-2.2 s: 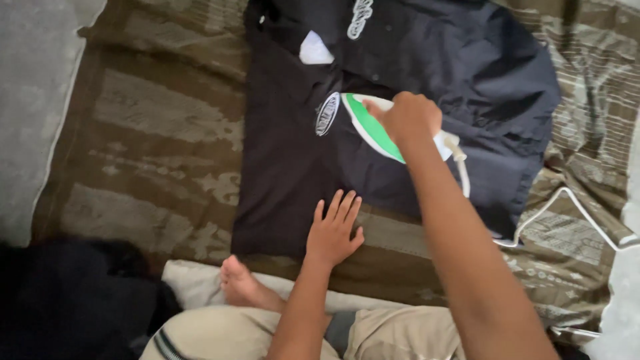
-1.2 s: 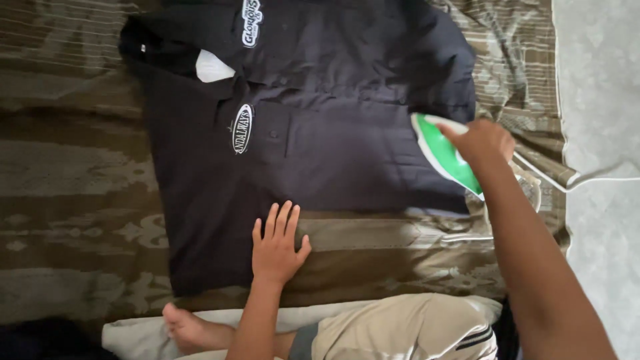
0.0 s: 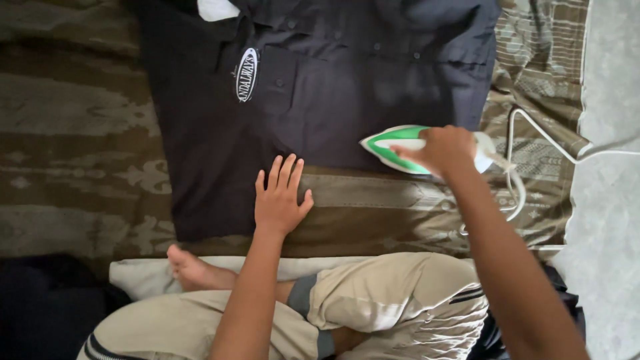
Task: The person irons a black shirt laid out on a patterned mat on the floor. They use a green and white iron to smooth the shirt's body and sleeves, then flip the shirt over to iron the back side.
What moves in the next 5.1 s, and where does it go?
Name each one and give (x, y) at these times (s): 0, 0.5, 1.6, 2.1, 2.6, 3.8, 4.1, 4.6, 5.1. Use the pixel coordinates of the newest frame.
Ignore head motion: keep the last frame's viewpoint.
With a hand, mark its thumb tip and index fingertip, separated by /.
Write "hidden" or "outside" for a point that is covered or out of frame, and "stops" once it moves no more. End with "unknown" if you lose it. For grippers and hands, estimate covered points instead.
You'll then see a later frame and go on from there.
green and white iron: (422, 150) (437, 156) (429, 154) (421, 156) (406, 160) (461, 111) (447, 140) (405, 160) (273, 114)
left hand: (307, 191)/(301, 161) (306, 193)/(301, 161) (308, 194)/(302, 162) (308, 194)/(301, 163) (308, 194)/(303, 162) (310, 190)/(305, 160) (308, 194)/(303, 161) (267, 198)/(254, 155) (241, 189)/(231, 164)
right hand: (391, 152)/(418, 145) (408, 151)/(436, 149) (395, 147)/(429, 146) (388, 157)/(415, 150) (371, 160)/(402, 156) (433, 98)/(470, 100) (420, 144)/(447, 137) (381, 152)/(406, 146) (236, 121)/(272, 102)

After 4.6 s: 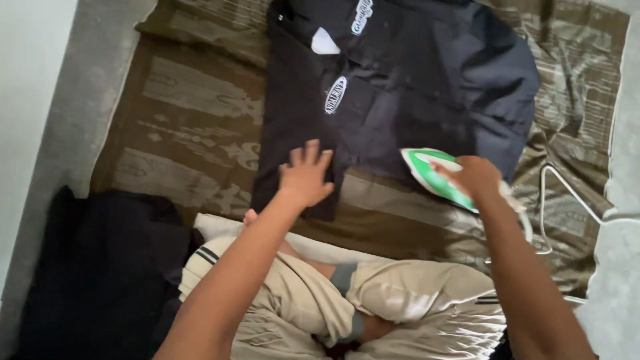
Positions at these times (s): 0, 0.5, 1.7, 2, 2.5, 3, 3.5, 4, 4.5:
green and white iron: (450, 180) (353, 123) (320, 96) (321, 95) (325, 97) (313, 90) (311, 86) (312, 82) (306, 77)
left hand: (332, 188)/(327, 153) (312, 177)/(307, 157) (331, 195)/(332, 174) (329, 190)/(331, 174) (333, 187)/(332, 175) stops
right hand: (432, 168)/(451, 170) (325, 122)/(353, 115) (293, 84)/(325, 81) (291, 91)/(322, 87) (301, 105)/(325, 92) (281, 81)/(316, 80) (282, 76)/(316, 75) (282, 74)/(316, 70) (275, 63)/(310, 62)

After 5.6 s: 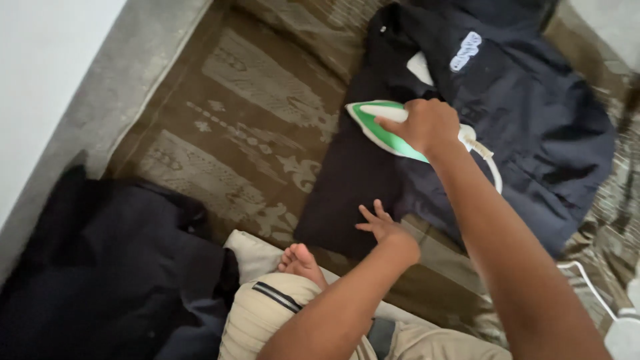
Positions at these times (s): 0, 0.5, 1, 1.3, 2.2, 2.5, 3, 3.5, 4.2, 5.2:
green and white iron: (404, 129) (449, 94) (409, 93) (411, 92) (449, 151) (461, 160) (469, 148) (483, 173) (508, 233) (517, 244)
left hand: (398, 234)/(391, 218) (392, 257)/(387, 219) (393, 254)/(386, 220) (399, 260)/(386, 219) (387, 230)/(386, 220) (383, 238)/(389, 220) (389, 234)/(388, 218) (383, 237)/(389, 218) (415, 249)/(386, 216) (416, 244)/(407, 211)
right hand: (377, 122)/(408, 124) (437, 63)/(473, 94) (385, 70)/(418, 77) (394, 64)/(427, 81) (428, 120)/(467, 129) (446, 129)/(483, 142) (448, 115)/(483, 127) (468, 143)/(500, 159) (505, 209)/(525, 224) (497, 232)/(517, 235)

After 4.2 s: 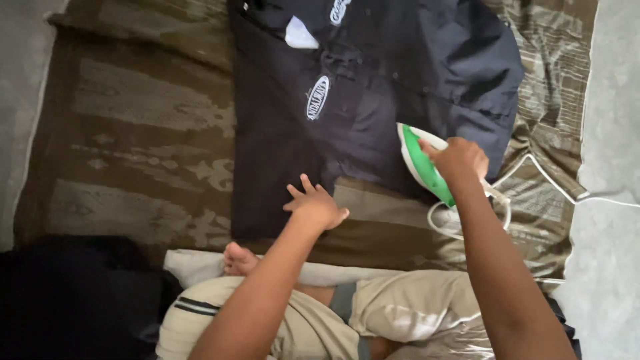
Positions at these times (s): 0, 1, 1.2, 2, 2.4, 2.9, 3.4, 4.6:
green and white iron: (433, 164) (445, 172) (464, 150) (471, 145) (410, 174) (314, 161) (296, 148) (293, 222)
left hand: (348, 210)/(317, 187) (345, 206)/(331, 176) (344, 205)/(331, 176) (346, 232)/(325, 196) (340, 246)/(319, 235) (220, 221)/(193, 192) (232, 223)/(187, 182) (217, 215)/(191, 185)
right hand: (421, 143)/(448, 151) (421, 167)/(446, 163) (438, 138)/(463, 137) (446, 133)/(469, 134) (389, 176)/(412, 162) (285, 171)/(312, 152) (262, 143)/(299, 134) (264, 235)/(292, 214)

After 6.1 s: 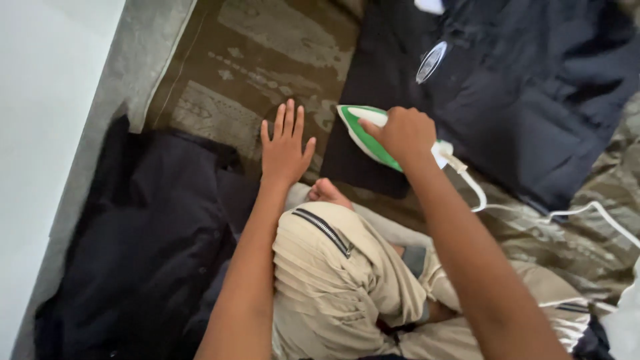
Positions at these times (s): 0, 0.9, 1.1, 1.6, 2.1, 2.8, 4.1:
green and white iron: (388, 138) (394, 126) (395, 115) (399, 121) (406, 72) (402, 82) outside
left hand: (314, 139)/(301, 108) (313, 136)/(301, 106) (313, 137)/(301, 107) (330, 159)/(301, 107) (331, 159)/(301, 106) (331, 158)/(300, 105) (456, 193)/(472, 166)
right hand: (361, 121)/(393, 126) (363, 108)/(396, 112) (368, 93)/(398, 100) (371, 98)/(406, 101) (380, 39)/(418, 45) (374, 52)/(413, 52) outside

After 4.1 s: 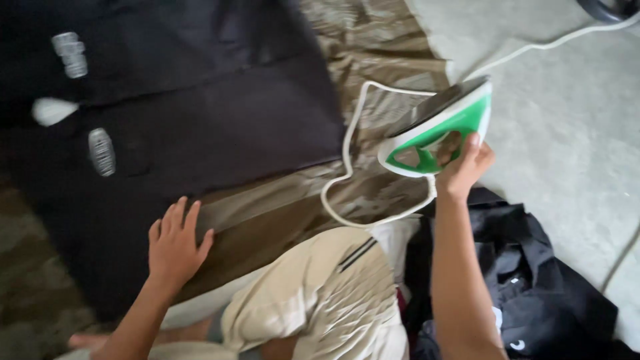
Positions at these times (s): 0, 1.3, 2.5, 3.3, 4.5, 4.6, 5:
green and white iron: (440, 135) (427, 147) stops
black shirt with white patches: (165, 105) (165, 105) (162, 99) (169, 113) (164, 131) (185, 152) (192, 161)
left hand: (210, 233)/(196, 204) (107, 236)/(96, 231) outside/(15, 225) (30, 244)/(57, 236) outside (2, 267)/(9, 260) (15, 288)/(12, 278)
right hand: (478, 131)/(449, 148) (428, 180)/(446, 174) (278, 136)/(282, 140) (277, 144)/(283, 150) (305, 148)/(306, 142) (308, 168)/(309, 165) (334, 166)/(344, 172)

